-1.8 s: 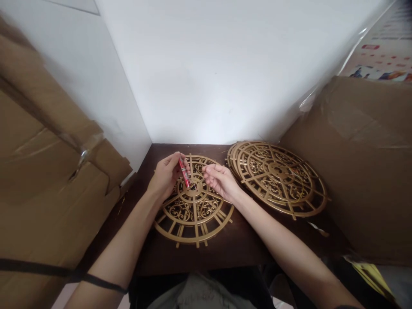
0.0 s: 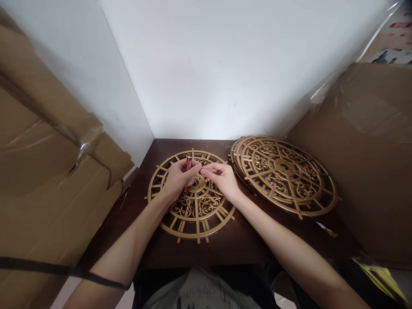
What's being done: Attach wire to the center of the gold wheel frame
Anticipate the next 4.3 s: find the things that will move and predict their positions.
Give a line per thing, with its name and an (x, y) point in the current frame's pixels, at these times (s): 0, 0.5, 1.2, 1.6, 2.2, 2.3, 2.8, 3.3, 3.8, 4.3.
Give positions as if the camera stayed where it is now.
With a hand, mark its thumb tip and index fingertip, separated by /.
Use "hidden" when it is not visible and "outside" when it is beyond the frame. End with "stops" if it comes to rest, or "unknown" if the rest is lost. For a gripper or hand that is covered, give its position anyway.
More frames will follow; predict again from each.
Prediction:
red battery stick: (188, 172) (189, 172) (190, 171) (194, 172) (186, 176) (186, 175) (195, 179) stops
left hand: (203, 167)/(199, 167) (204, 170)/(201, 169) (206, 170)/(200, 170) (209, 173)/(205, 174) (192, 156)/(195, 157) (191, 156)/(194, 156) (203, 166)/(208, 161) (205, 168)/(208, 160) (204, 168)/(207, 164) (203, 166)/(205, 163)
right hand: (200, 171)/(202, 172) (204, 168)/(205, 168) (205, 166)/(206, 166) (207, 166)/(207, 166) (205, 167)/(206, 167) (203, 168)/(205, 168) (206, 166)/(206, 169) (207, 164)/(207, 168) (206, 166)/(206, 169) (208, 164)/(206, 165)

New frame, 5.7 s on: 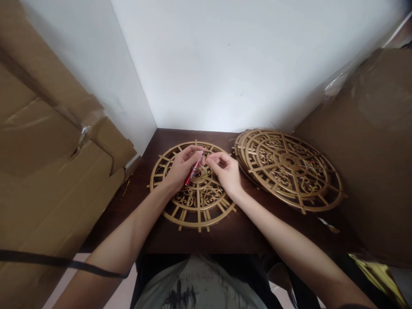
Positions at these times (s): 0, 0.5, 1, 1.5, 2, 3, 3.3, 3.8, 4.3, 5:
thin electrical wire: (205, 160) (194, 176) (191, 182) (191, 182) (193, 177) (191, 179) (191, 179) hidden hidden hidden
left hand: (203, 153)/(205, 152) (198, 149)/(198, 148) (195, 147)/(194, 148) (193, 147)/(192, 150) (193, 147)/(191, 148) (192, 147)/(190, 148) (192, 147)/(190, 149) (194, 148)/(192, 150) (199, 151)/(197, 153) (200, 151)/(197, 153)
right hand: (207, 159)/(208, 160) (196, 177)/(195, 178) (193, 183)/(193, 183) (193, 184)/(195, 185) (196, 177)/(194, 179) (193, 181)/(196, 186) (192, 181)/(196, 184) (194, 184)/(186, 178) (194, 187)/(187, 185) (196, 187)/(187, 185)

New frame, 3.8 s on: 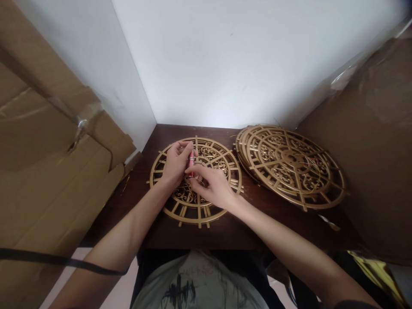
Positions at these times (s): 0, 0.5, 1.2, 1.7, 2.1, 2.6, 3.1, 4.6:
right hand: (194, 181)/(186, 175) (194, 184)/(187, 182) (196, 184)/(187, 182) (195, 184)/(187, 182) (193, 183)/(186, 178) (204, 160)/(204, 149) (203, 159)/(200, 167) (199, 169)/(198, 169)

